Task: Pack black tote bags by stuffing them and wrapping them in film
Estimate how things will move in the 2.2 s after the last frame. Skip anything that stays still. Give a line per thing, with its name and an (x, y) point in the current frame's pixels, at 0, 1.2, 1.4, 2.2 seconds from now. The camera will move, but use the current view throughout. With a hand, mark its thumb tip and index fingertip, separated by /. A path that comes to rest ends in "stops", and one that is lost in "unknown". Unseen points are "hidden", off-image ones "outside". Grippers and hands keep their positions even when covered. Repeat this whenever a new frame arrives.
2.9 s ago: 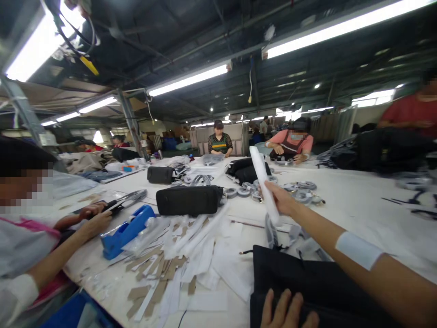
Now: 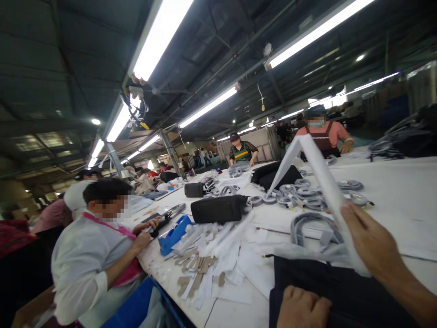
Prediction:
black tote bag with gold clasp: (328, 296) outside outside outside
translucent white film strip: (322, 178) outside stops
left hand: outside/(332, 306) (310, 306)/(304, 272) (293, 313)/(284, 273) (277, 302)/(268, 289)
right hand: (345, 208)/(335, 203) outside outside outside

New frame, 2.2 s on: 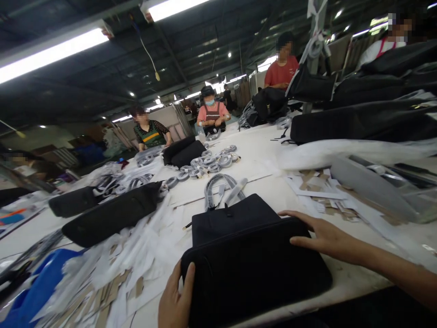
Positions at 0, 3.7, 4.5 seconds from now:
black tote bag with gold clasp: (249, 255) (236, 249) (236, 249)
left hand: (189, 265)/(185, 258) (197, 312)/(207, 321) (166, 254)/(169, 255)
right hand: (293, 239)/(280, 212) (226, 262)/(215, 244) (226, 263)/(215, 244)

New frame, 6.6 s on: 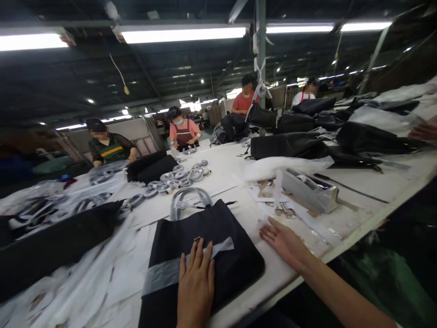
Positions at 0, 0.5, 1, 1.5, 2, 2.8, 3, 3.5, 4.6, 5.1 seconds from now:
translucent white film strip: (259, 221) (266, 211) (279, 211) (272, 203) (277, 208) (276, 199) (281, 196) (255, 187) (259, 228) (259, 228)
translucent white film strip: (186, 264) (186, 264) (186, 264) (186, 264) (186, 264) (186, 264) (186, 264) (186, 264) (196, 258) (193, 262)
left hand: (209, 262)/(213, 242) (209, 262)/(213, 242) (209, 262)/(213, 242) (209, 262)/(213, 242) (209, 262)/(213, 242) (209, 261)/(213, 243) (208, 263)/(213, 243) (211, 261)/(214, 242) (214, 260)/(214, 240) (224, 267)/(222, 243)
right hand: (270, 216)/(265, 216) (257, 220)/(254, 212) (249, 225)/(249, 215) (245, 223)/(251, 214) (251, 223)/(253, 220) (264, 215)/(263, 212) (272, 210)/(269, 207) (240, 220)/(234, 211) (229, 226)/(222, 231) (274, 242)/(275, 241)

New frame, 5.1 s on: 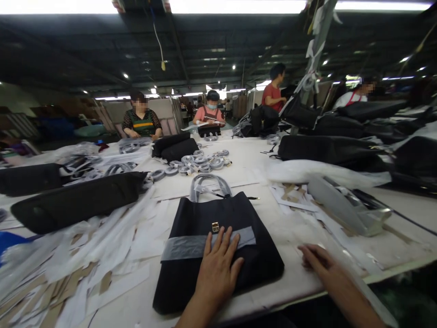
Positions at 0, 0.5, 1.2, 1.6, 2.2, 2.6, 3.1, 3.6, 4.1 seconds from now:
translucent white film strip: (307, 235) (300, 222) (220, 236) (229, 233) (229, 240) (231, 241) (226, 241) (223, 239) (223, 236)
left hand: (240, 258)/(241, 235) (239, 257)/(241, 235) (242, 260)/(236, 232) (231, 258)/(236, 237) (189, 235)/(173, 219) (179, 245)/(173, 222) (179, 244)/(169, 225) (178, 241)/(168, 223) (179, 246)/(175, 233)
right hand: (299, 250)/(298, 248) (309, 207)/(306, 199) (218, 245)/(203, 234) (226, 236)/(216, 228) (214, 249)/(202, 236) (213, 259)/(201, 245) (223, 260)/(211, 258) (241, 279)/(237, 249) (256, 263)/(248, 246)

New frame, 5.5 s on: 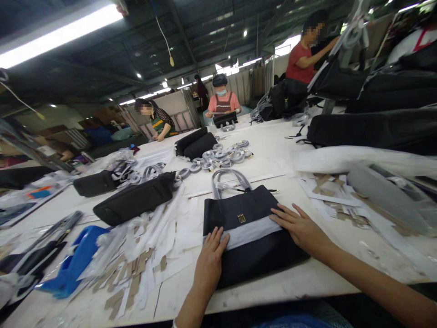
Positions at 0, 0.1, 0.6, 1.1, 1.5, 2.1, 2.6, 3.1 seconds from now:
left hand: (213, 251)/(229, 235) (213, 251)/(229, 235) (214, 250)/(225, 237) (216, 240)/(210, 227) stops
right hand: (294, 224)/(270, 218) (298, 228)/(272, 218) (270, 239)/(255, 229) (269, 239)/(256, 225) (277, 259)/(264, 244) (283, 237)/(282, 221) (291, 239)/(283, 231) (291, 227)/(283, 227)

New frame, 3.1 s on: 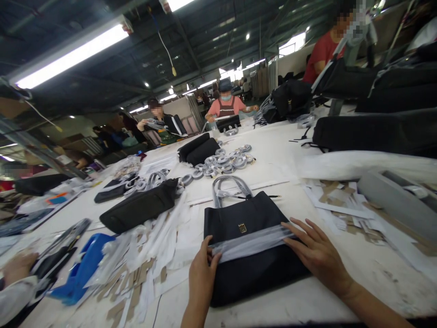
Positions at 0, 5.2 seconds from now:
translucent white film strip: (251, 242) (231, 253)
left hand: (216, 253)/(210, 237) (227, 243)/(228, 229)
right hand: (293, 242)/(285, 241) outside

